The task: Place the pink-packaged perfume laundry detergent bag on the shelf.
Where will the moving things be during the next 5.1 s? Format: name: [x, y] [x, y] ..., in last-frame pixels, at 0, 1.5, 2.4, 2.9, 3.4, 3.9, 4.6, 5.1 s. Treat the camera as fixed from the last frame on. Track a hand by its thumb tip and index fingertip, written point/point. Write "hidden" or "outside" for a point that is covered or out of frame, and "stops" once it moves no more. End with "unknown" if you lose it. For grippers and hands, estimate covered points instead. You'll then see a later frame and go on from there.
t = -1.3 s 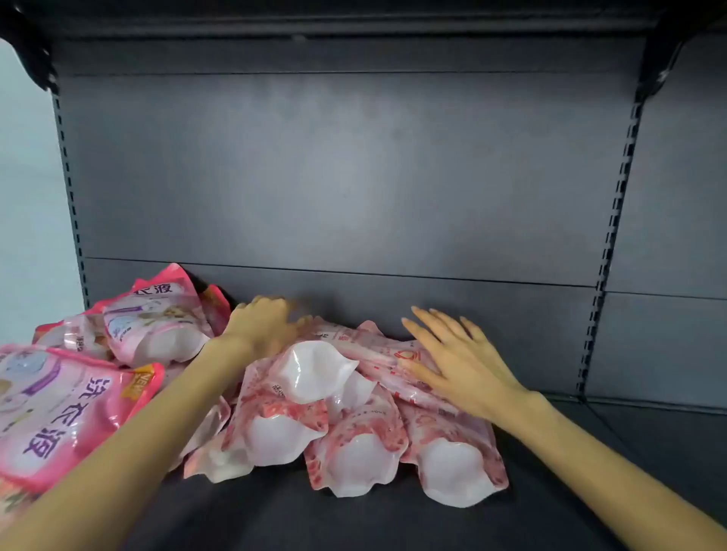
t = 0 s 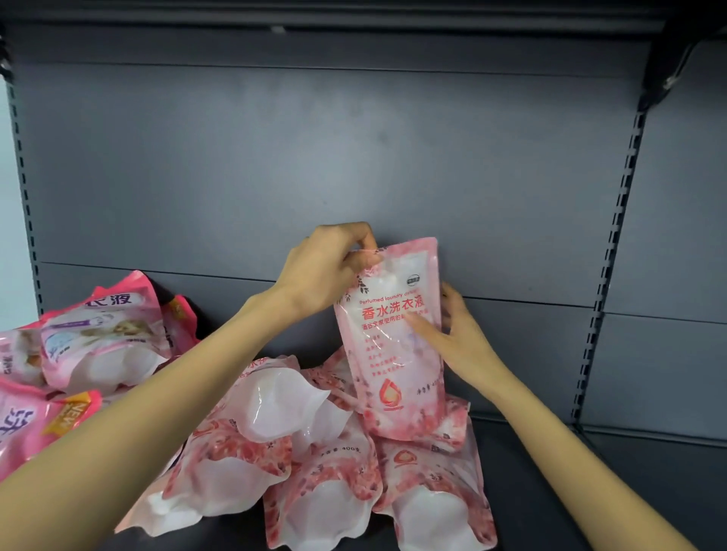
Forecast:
pink perfume laundry detergent pouch: [394, 339] [532, 332] [572, 369] [556, 366] stops
pink perfume laundry detergent pouch: [270, 395] [270, 395] [270, 395] [270, 395] [270, 395] [270, 395] [254, 396] [272, 405]
left hand: [377, 252]/[371, 259] [496, 272]/[492, 275] [534, 318]/[529, 321] [492, 366]/[474, 339] [372, 360]/[371, 334] [249, 348]/[234, 341] [231, 359]/[215, 367] [248, 369]/[230, 362]
right hand: [406, 316]/[425, 277] [573, 290]/[574, 279] [604, 326]/[612, 324] [608, 374]/[628, 352] [535, 415]/[545, 356] [360, 383]/[371, 337] [275, 392]/[263, 373] [297, 398]/[291, 393]

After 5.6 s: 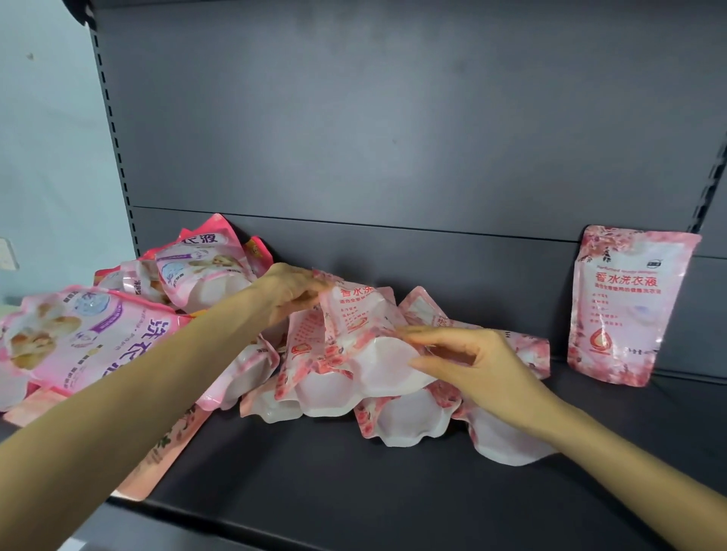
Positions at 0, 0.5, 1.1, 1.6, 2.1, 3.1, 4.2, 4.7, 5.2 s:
pink perfume laundry detergent pouch: [366, 335] [369, 324] [394, 306] [477, 255] [618, 285] [637, 337] stops
pink perfume laundry detergent pouch: [517, 350] [517, 350] [517, 350] [517, 350] [517, 350] [517, 350] [450, 335] [463, 301] [465, 282]
left hand: [326, 291]/[326, 282] [347, 260]/[357, 249] [379, 219]/[392, 209] [443, 172]/[447, 159] [583, 206]/[580, 199] [500, 291]/[512, 285] [406, 316]/[407, 315] [425, 232]/[433, 235] [430, 201]/[437, 203]
right hand: [413, 364]/[393, 335] [416, 312]/[420, 288] [442, 249]/[439, 235] [535, 178]/[535, 163] [684, 205]/[694, 203] [694, 313]/outside [457, 332]/[463, 302] [459, 302]/[481, 268] [464, 256]/[503, 232]

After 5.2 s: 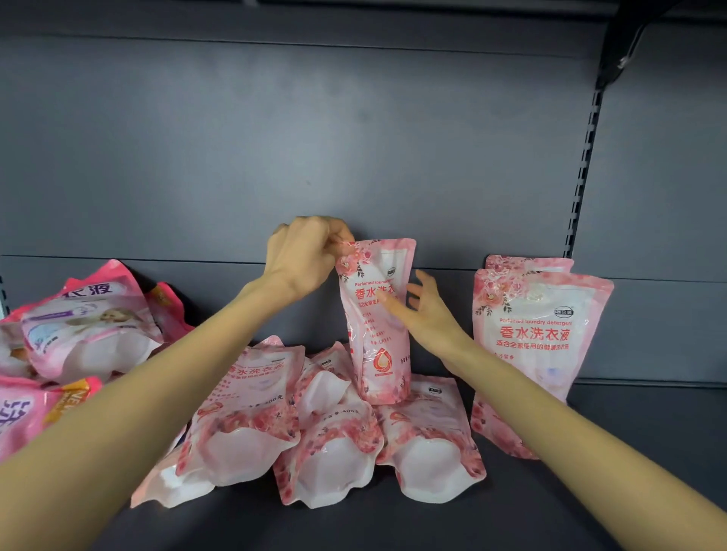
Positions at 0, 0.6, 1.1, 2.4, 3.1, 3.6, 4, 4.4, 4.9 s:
pink perfume laundry detergent pouch: [378, 320] [372, 287] [403, 280] [449, 321] [448, 322] [447, 329] stops
pink perfume laundry detergent pouch: [429, 437] [429, 437] [429, 437] [429, 437] [427, 426] [432, 441] [439, 462] [435, 462] [451, 500]
left hand: [343, 241]/[350, 242] [348, 191]/[347, 193] [372, 205]/[373, 206] [415, 263]/[421, 263] [441, 459]/[410, 433] [428, 434]/[417, 454] [441, 472]/[416, 490] [452, 480]/[419, 488] [400, 388]/[402, 381]
right hand: [380, 292]/[416, 266] [391, 231]/[414, 190] [427, 229]/[432, 228] [474, 267]/[477, 269] [472, 268]/[469, 271] [469, 224]/[487, 247] [460, 445]/[447, 434] [464, 509]/[448, 486] [501, 542]/[474, 525]

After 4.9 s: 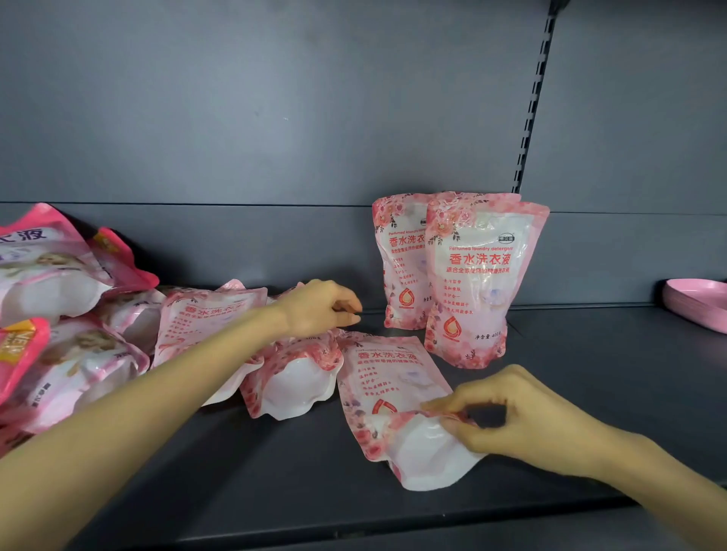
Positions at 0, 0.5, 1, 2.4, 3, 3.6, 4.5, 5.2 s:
pink perfume laundry detergent pouch: [403, 403] [411, 410] [412, 400] [370, 315] [391, 311] [386, 290] [375, 274] [378, 263]
left hand: [359, 317]/[362, 312] [360, 338]/[360, 342] [361, 318]/[360, 321] [361, 202]/[362, 201] [362, 337]/[374, 318] [364, 243]/[366, 218] [349, 214]/[349, 210] [306, 244]/[307, 240]
right hand: [441, 424]/[420, 415] [457, 437]/[428, 416] [452, 387]/[437, 360] [387, 356]/[386, 319] [402, 352]/[408, 312] [387, 353]/[402, 307] [406, 299]/[409, 314] [374, 329]/[370, 318]

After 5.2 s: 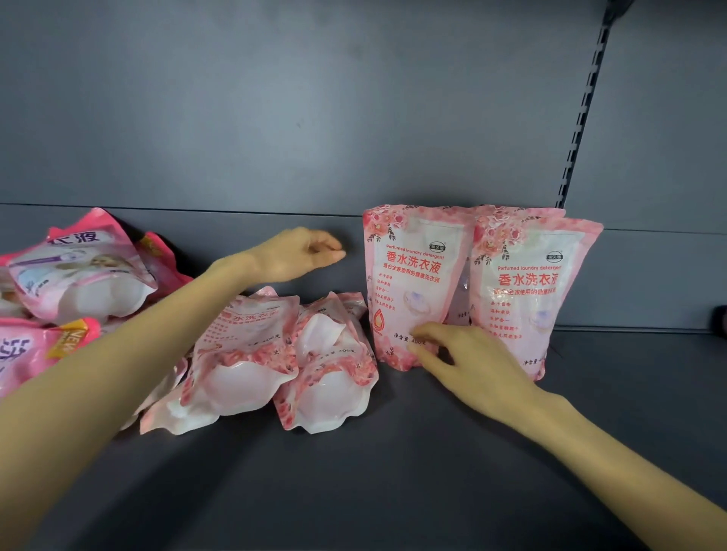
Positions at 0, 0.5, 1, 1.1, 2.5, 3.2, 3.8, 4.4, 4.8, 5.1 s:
pink perfume laundry detergent pouch: [241, 352] [241, 352] [241, 352] [246, 354] [239, 335] [252, 323] [363, 323] [464, 320] [497, 321] [497, 322]
left hand: [343, 255]/[343, 250] [232, 284]/[223, 264] [225, 296]/[220, 269] [238, 300]/[231, 276] [225, 231]/[216, 239] [251, 197]/[243, 205] [311, 284]/[325, 277] [435, 272]/[433, 267] [456, 282]/[461, 268] [459, 280]/[463, 271]
right hand: [410, 345]/[405, 333] [325, 352]/[321, 297] [263, 295]/[275, 264] [262, 302]/[279, 275] [274, 242]/[285, 245] [308, 261]/[296, 247] [388, 229]/[382, 220] [510, 249]/[513, 250] [571, 257]/[553, 253] [547, 256]/[554, 247]

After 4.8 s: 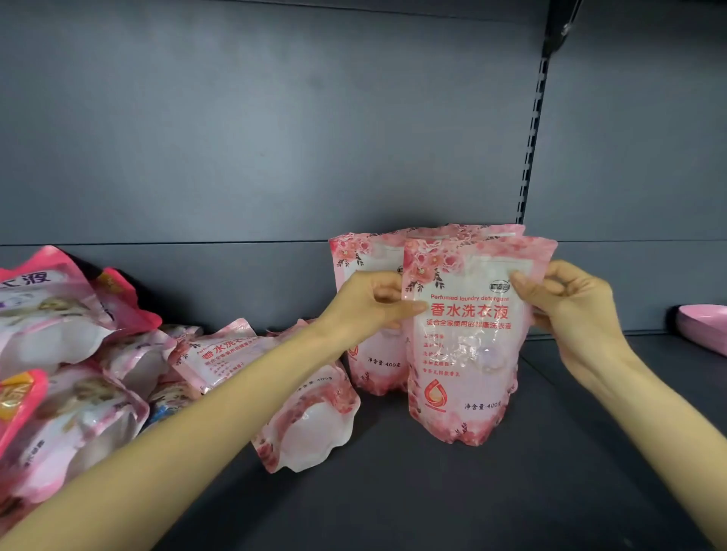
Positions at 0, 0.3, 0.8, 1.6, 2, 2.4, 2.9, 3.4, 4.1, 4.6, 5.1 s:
pink perfume laundry detergent pouch: [225, 356] [225, 356] [225, 356] [225, 356] [225, 356] [225, 356] [211, 360] [198, 364] [158, 340] [126, 320] [136, 300]
left hand: [423, 304]/[427, 291] [426, 303]/[430, 293] [366, 350]/[371, 322] [184, 370]/[208, 322] [184, 333]/[184, 301] [194, 333]/[190, 305] [201, 349]/[184, 328] [210, 331]/[192, 325] [198, 293]/[196, 293] [181, 249]/[187, 250] [192, 225]/[187, 224]
right hand: [525, 280]/[511, 273] [506, 275]/[512, 267] [472, 378]/[522, 299] [293, 415]/[319, 328] [233, 320]/[258, 281] [231, 330]/[227, 312] [200, 343]/[210, 344] [222, 317]/[227, 324] [235, 272]/[242, 247] [235, 298]/[226, 290] [239, 294]/[238, 281]

